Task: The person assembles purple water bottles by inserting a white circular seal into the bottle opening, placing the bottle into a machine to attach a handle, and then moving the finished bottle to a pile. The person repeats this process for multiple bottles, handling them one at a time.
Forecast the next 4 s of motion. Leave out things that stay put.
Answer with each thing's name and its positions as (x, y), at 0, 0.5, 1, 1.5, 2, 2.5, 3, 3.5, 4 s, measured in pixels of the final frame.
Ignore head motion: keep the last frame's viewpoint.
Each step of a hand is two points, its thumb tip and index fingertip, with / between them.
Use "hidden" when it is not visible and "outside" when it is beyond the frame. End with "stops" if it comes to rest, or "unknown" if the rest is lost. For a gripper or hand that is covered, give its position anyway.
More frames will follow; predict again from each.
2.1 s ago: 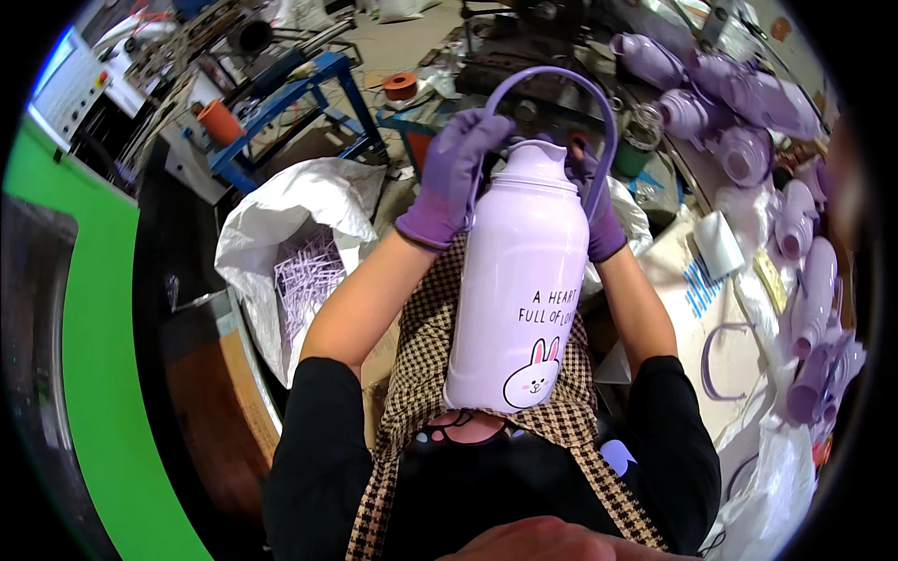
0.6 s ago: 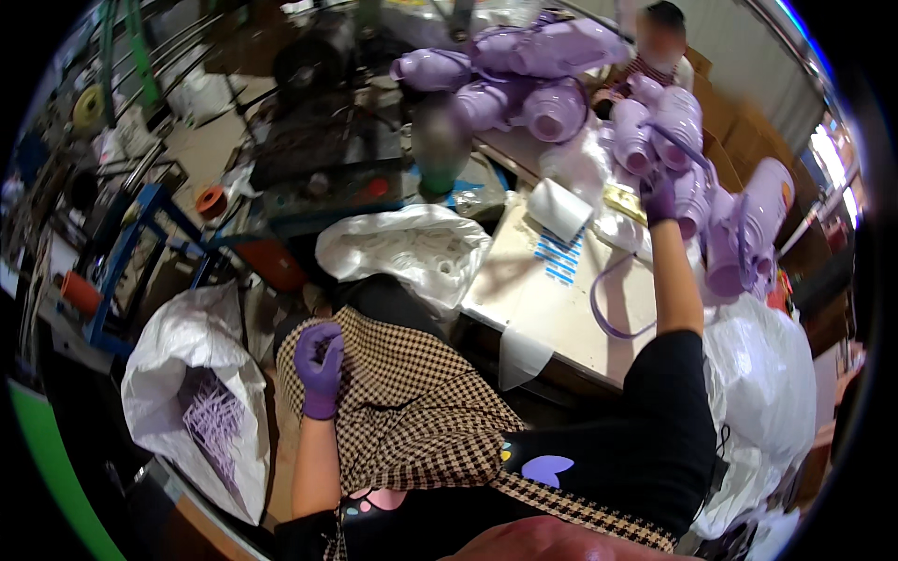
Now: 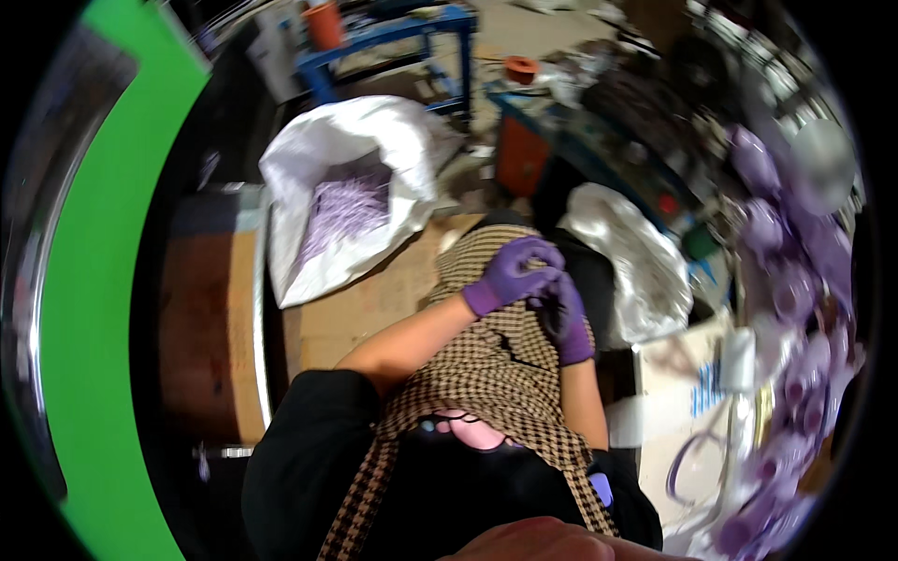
purple bottle with bear print: hidden hidden hidden hidden (171, 309) (217, 370) (238, 364) (244, 370) (228, 334)
left hand: (553, 275)/(555, 264) (561, 270)/(563, 259) (562, 275)/(566, 266) (554, 268)/(557, 258) (268, 279)/(268, 273) (251, 344)/(233, 338) (261, 348)/(252, 336) (238, 420)/(250, 421) (240, 363)/(235, 367)
right hand: (562, 280)/(553, 290) (564, 276)/(554, 265) (564, 278)/(554, 270) (562, 284)/(554, 273) (573, 286)/(564, 280) (561, 277)/(550, 283) (543, 287)/(535, 292) (538, 294)/(534, 293) (528, 289)/(524, 301)

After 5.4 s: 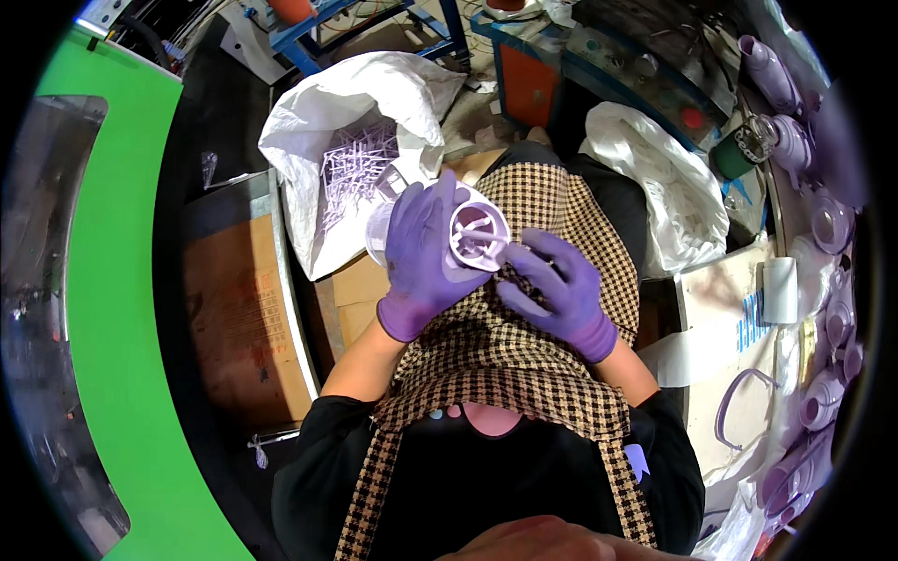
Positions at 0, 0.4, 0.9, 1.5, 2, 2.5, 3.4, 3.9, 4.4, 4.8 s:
purple bottle with bear print: (435, 229) (466, 219) (371, 156) (428, 211) (422, 211) (422, 211) (463, 180) (542, 186) stops
white circular seal: hidden hidden hidden hidden (666, 158) (470, 227) hidden hidden hidden hidden
blue and white barcode sticker: hidden hidden hidden hidden hidden hidden hidden (742, 324) (740, 297) (596, 125)
thin purple plastic sprue: (481, 236) (492, 251) hidden hidden hidden hidden hidden hidden hidden hidden
left hand: (500, 256)/(449, 169) (513, 278)/(495, 211) (390, 190)/(337, 143) (457, 252)/(451, 235) (459, 252)/(457, 235) (481, 259)/(420, 157) (502, 257)/(506, 216) (489, 335)/(511, 350) (488, 329)/(517, 351) (486, 308)/(519, 325)
right hand: (497, 295)/(495, 245) (479, 299)/(483, 274) (667, 177)/(670, 168) (678, 175)/(677, 174) (662, 174)/(660, 169) (485, 248)/(469, 228) (506, 283)/(489, 253) (738, 329)/(748, 327) (743, 306)/(747, 303) (612, 116)/(609, 121)

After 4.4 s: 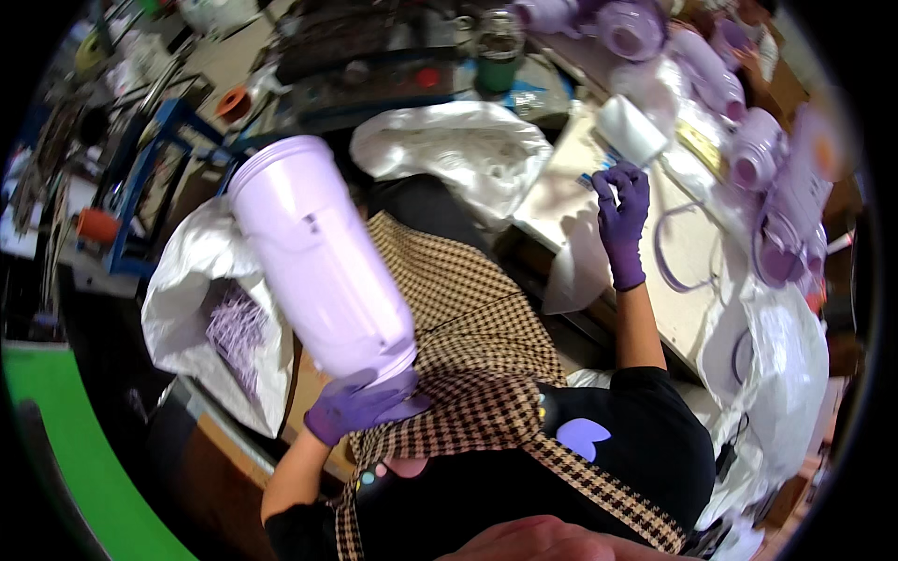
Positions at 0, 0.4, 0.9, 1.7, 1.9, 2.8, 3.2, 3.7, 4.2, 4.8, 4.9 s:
purple bottle with bear print: (323, 264) (336, 259) (331, 264) (267, 40) outside outside stops
purple curved handle: (658, 245) (658, 245) (658, 245) (658, 245) (658, 245) (658, 245) (658, 245) (658, 245) (658, 245) (652, 229) (645, 206)
blue and white barcode sticker: (589, 180) (324, 179) (315, 182) hidden hidden hidden hidden hidden hidden hidden hidden
left hand: (392, 393)/(426, 394) (384, 375)/(415, 370) (386, 381)/(423, 381) (224, 148)/(230, 133) (304, 21)/(311, 23) (351, 67)/(313, 11) (326, 206)/(320, 195) (274, 272)/(254, 258) (291, 203)/(281, 198) (333, 234)/(327, 223) (334, 235)/(328, 224)
right hand: (599, 184)/(601, 177) (326, 162)/(332, 164) (316, 175)/(338, 155) (398, 210)/(398, 201) (405, 209)/(407, 199) (399, 210)/(400, 200) (379, 231)/(382, 210) (377, 243)/(381, 233) (445, 144)/(458, 134) (688, 281)/(688, 279) (680, 269)/(680, 261)

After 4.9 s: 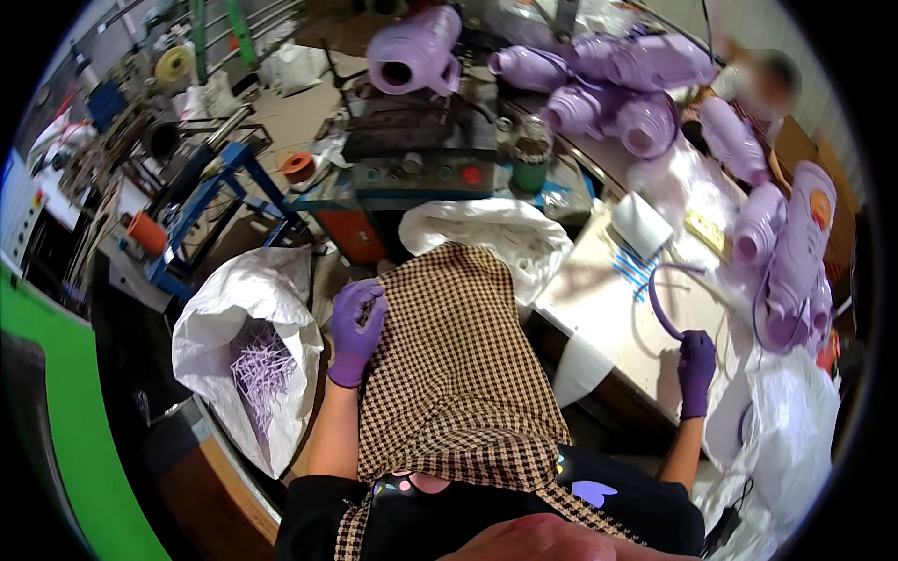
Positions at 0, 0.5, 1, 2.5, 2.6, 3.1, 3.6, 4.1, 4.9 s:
purple bottle with bear print: (415, 52) (415, 52) (405, 94) (429, 349) (430, 341) (437, 334) (443, 333) (442, 338) (465, 329)
purple curved handle: (652, 292) (595, 237) (622, 232) (327, 239) (384, 475) (413, 136) (359, 148) (334, 183) (445, 118)
left hand: (382, 302)/(379, 292) (411, 152)/(397, 134) (387, 150)/(373, 142) (387, 230)/(405, 229) (388, 234)/(414, 225) (379, 235)/(362, 181) (350, 216)/(369, 196) (376, 254)/(388, 226) (345, 230)/(367, 193)
right hand: (686, 346)/(686, 340) (589, 310)/(595, 299) (608, 308)/(613, 292) (466, 248)/(459, 244) (462, 357)/(461, 333) (477, 185)/(437, 181) (510, 193)/(459, 180) (527, 186)/(456, 186) (496, 208)/(478, 197)

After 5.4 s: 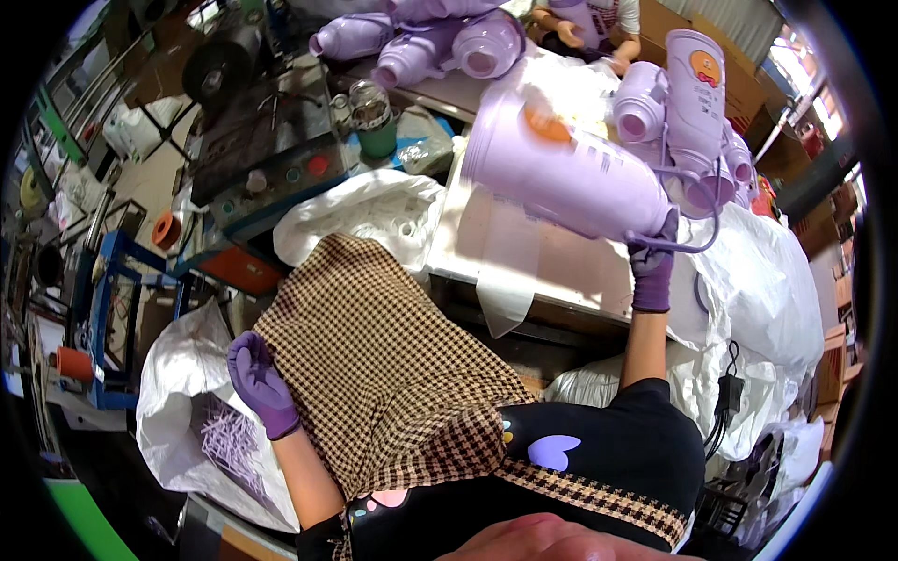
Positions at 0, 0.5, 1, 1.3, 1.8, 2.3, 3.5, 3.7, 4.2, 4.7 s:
purple bottle with bear print: (568, 168) (576, 58) (565, 70) stops
purple curved handle: (713, 217) (627, 76) (584, 102) stops
bunch of purple handles: hidden hidden hidden (723, 255) (723, 255) (743, 268) (699, 281) (685, 263) (635, 216) (622, 198)
white woven sack: (751, 280) (751, 280) (741, 283) (738, 256) (745, 273) (744, 272) (741, 272) (734, 263) (726, 262) (726, 262)
left hand: (242, 355)/(244, 340) (293, 325)/(293, 314) (312, 332)/(313, 320) (311, 336)/(312, 325) (322, 343)/(325, 334) (329, 357)/(329, 351) (354, 356)/(350, 347) (352, 357)/(350, 348) (354, 356)/(350, 350) (360, 351)/(356, 343)
right hand: (651, 221)/(656, 198) (584, 80)/(582, 81) (706, 268)/(708, 278) (746, 228)/(763, 221) (754, 260)/(779, 266) (737, 249)/(752, 253) (719, 264)/(729, 262) (701, 263)/(700, 260) (640, 252)/(645, 246) (596, 232)/(611, 198)

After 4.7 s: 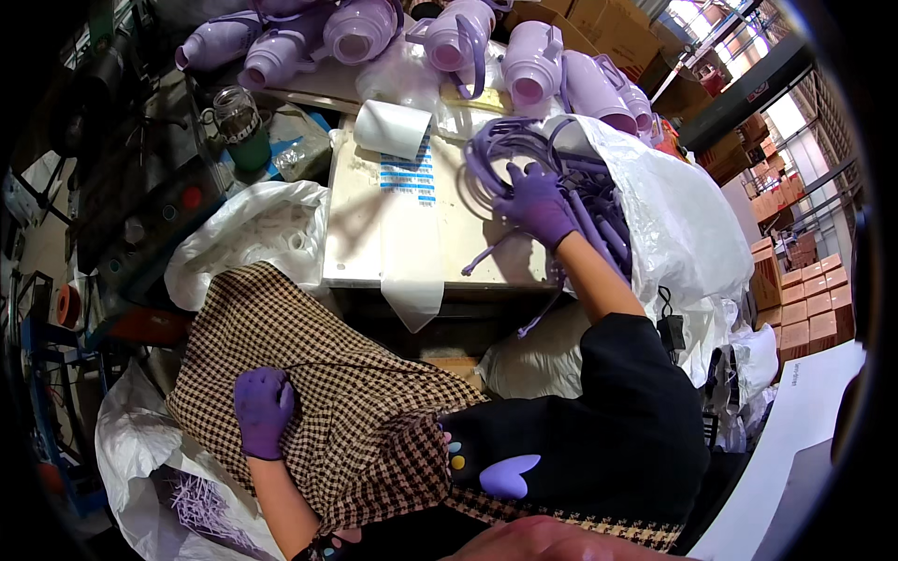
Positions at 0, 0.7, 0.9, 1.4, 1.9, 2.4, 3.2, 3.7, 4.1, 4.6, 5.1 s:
plain purple bottle: hidden hidden hidden outside outside outside outside (193, 499) (187, 523) (205, 526) (215, 522)
bunch of purple handles: (526, 165) (493, 166) stops
left hand: (287, 386)/(280, 379) (284, 387)/(276, 380) (284, 387)/(278, 379) (217, 461)/(209, 454) outside outside outside (241, 465)/(185, 469) (213, 502)/(178, 508) (237, 504)/(217, 502) (251, 485)/(216, 494)
right hand: (502, 204)/(512, 165) (495, 292)/(472, 279) (473, 257)/(455, 240) (383, 353)/(365, 334) (310, 373)/(288, 382) (307, 358)/(282, 368) (300, 416)/(277, 418) (274, 476)/(220, 474) (279, 488)/(227, 495) (243, 252)/(236, 247) (216, 360)/(209, 349)

